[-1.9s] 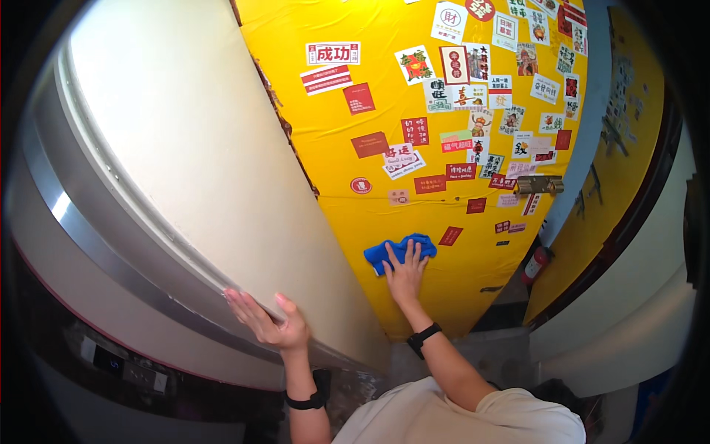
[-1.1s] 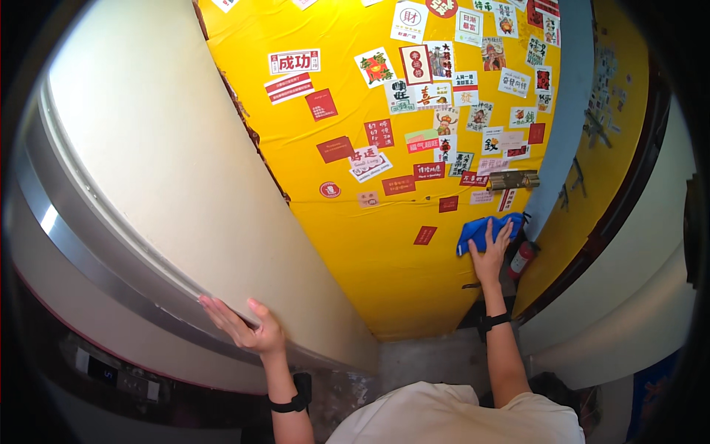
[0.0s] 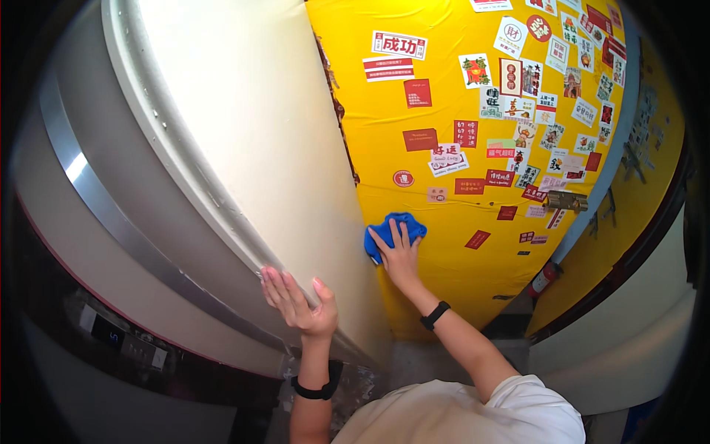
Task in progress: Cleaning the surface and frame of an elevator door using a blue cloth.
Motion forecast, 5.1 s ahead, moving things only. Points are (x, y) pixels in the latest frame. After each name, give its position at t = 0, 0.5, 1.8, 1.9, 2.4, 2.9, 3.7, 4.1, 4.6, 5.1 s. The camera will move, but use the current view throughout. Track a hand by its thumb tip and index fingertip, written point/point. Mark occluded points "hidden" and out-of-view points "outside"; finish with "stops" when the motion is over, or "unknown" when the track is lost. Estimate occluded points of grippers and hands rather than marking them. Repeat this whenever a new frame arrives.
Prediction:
blue cloth: (394, 235) (421, 255) (420, 244) (417, 243) (346, 250) (296, 198) (323, 230) (311, 176) (344, 267) (306, 251)
left hand: (311, 282)/(279, 267) (306, 282)/(274, 268) (308, 277)/(275, 262) (310, 276)/(277, 260) (309, 280)/(272, 266) (316, 303)/(279, 265) (317, 300)/(283, 264) (309, 293)/(270, 267) (325, 298)/(267, 277) (293, 342)/(280, 308)
right hand: (384, 249)/(373, 228) (419, 271)/(407, 254) (417, 259)/(406, 236) (416, 259)/(406, 237) (353, 266)/(341, 242) (287, 232)/(273, 183) (311, 263)/(301, 217) (294, 206)/(305, 151) (331, 288)/(331, 252) (293, 286)/(278, 245)

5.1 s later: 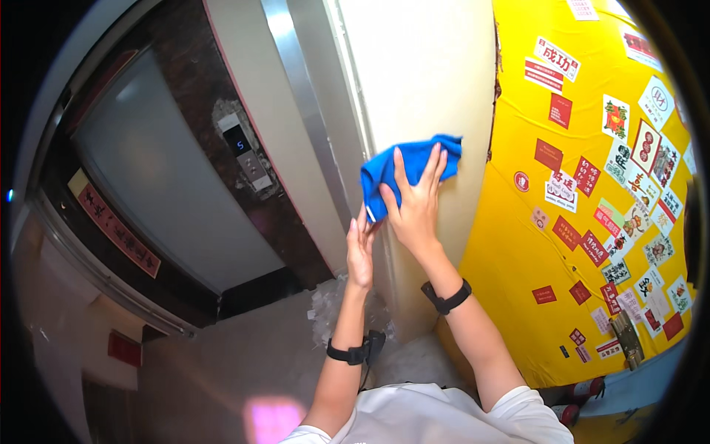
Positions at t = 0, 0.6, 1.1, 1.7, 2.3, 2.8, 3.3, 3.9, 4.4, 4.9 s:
blue cloth: (409, 170) (452, 226) (416, 216) (451, 215) (425, 261) (430, 171) (455, 218) (420, 263) (406, 225) (390, 142)
left hand: (351, 220)/(366, 198) (382, 231)/(383, 211) (352, 225)/(383, 218) (369, 230)/(382, 220) (390, 239)/(383, 215) (380, 241)/(383, 220) (403, 260)/(379, 215) (403, 258)/(380, 216) (352, 246)/(358, 223) (346, 233)/(351, 210)
right hand: (384, 186)/(393, 151) (438, 229)/(460, 212) (399, 225)/(413, 193) (443, 213)/(463, 194) (413, 261)/(440, 249) (408, 180)/(421, 147) (443, 220)/(463, 202) (403, 266)/(422, 249) (391, 232)/(415, 210) (387, 146)/(398, 114)

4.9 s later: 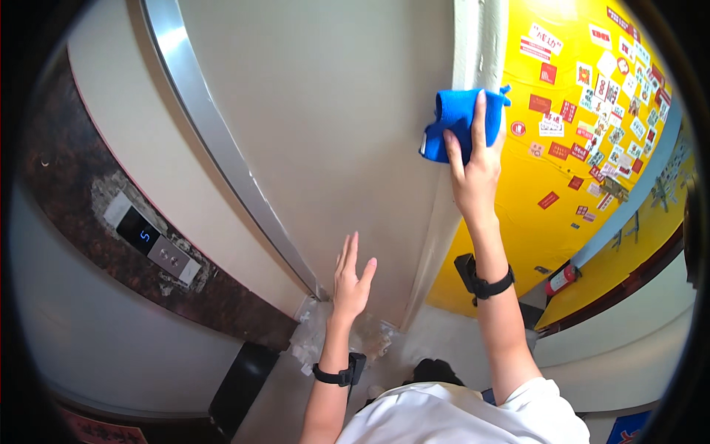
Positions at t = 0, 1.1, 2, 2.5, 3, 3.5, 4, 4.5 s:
blue cloth: (465, 124) (450, 197) (469, 148) (446, 249) (432, 253) (456, 150) (444, 148) (429, 250)
left hand: (376, 260)/(357, 234) (309, 181)/(282, 127) (314, 178)/(291, 121) (318, 180)/(295, 123) (315, 181)/(286, 128) stops
right hand: (447, 131)/(486, 94) (439, 203)/(463, 179) (454, 154)/(463, 123) (432, 250)/(444, 233) (423, 256)/(450, 252) (451, 153)/(470, 127) (435, 149)/(447, 122) (417, 250)/(434, 238)

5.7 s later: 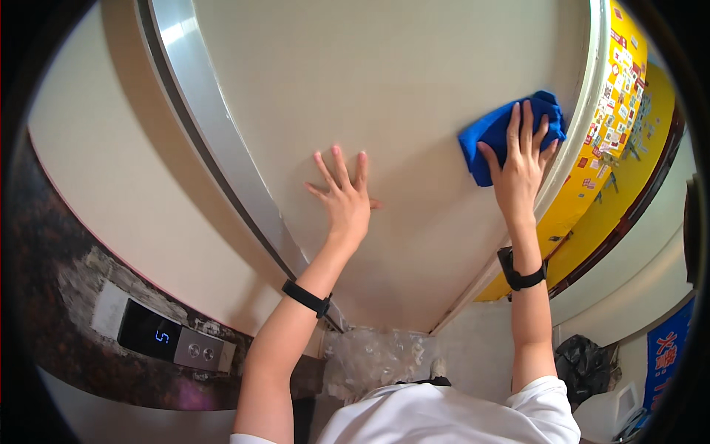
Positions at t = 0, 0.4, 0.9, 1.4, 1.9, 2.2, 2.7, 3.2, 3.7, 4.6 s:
blue cloth: (511, 134) (509, 192) (473, 231) (450, 222) (461, 131) (511, 138) (469, 233) (450, 239) (414, 181) (498, 198)
right hand: (481, 145)/(513, 107) (484, 209)/(512, 174) (445, 247)/(469, 218) (412, 233)/(451, 203) (428, 169)/(460, 107) (465, 162)/(522, 112) (438, 248)/(474, 219) (413, 245)/(456, 224) (394, 216)/(397, 169) (461, 205)/(513, 181)

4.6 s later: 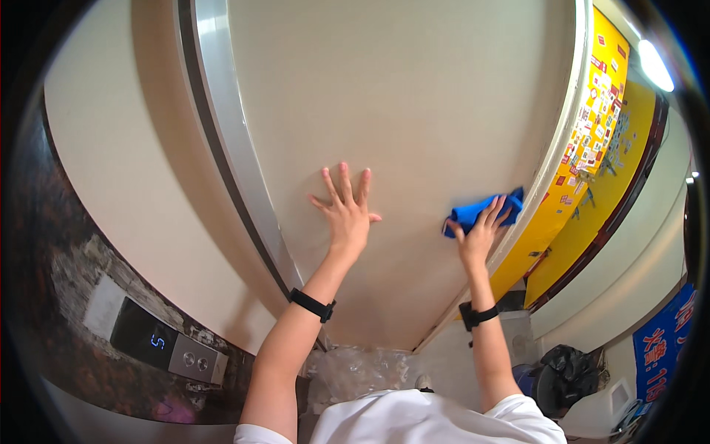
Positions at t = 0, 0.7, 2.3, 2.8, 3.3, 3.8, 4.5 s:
blue cloth: (484, 213) (445, 254) (393, 237) (355, 152) (291, 145) (289, 180) (423, 164)
left hand: (380, 216)/(367, 168) (379, 216)/(366, 167) (413, 234)/(384, 220) (392, 166)/(375, 132) (310, 152)/(299, 122) (310, 183)/(293, 159) (441, 183)/(448, 154)
right hand: (449, 221)/(497, 197) (412, 251)/(464, 242) (432, 256)/(445, 227) (462, 254)/(482, 224) (453, 223)/(492, 192) stops

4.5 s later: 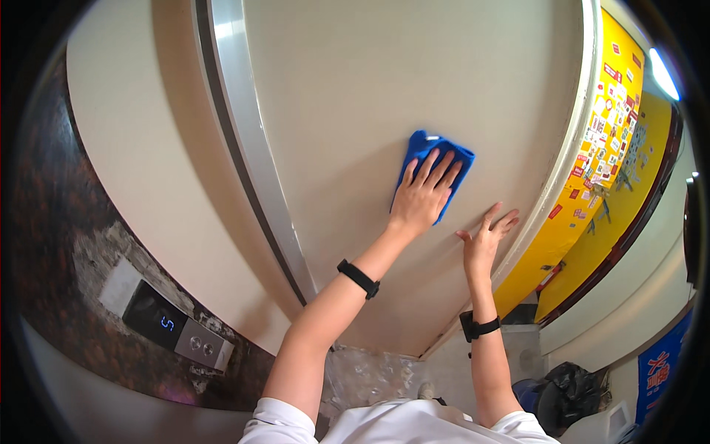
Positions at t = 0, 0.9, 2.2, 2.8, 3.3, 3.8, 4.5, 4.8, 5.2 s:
blue cloth: (433, 173) (304, 196) (357, 144) (313, 217) (355, 239) (426, 198) (321, 232) (360, 262) (401, 260)
left hand: (450, 192)/(458, 164) (320, 201)/(307, 179) (386, 156)/(385, 129) (330, 223)/(316, 203) (377, 240)/(356, 225) (443, 220)/(454, 196) (339, 234)/(325, 217) (364, 249)/(339, 247) (398, 244)/(374, 251)

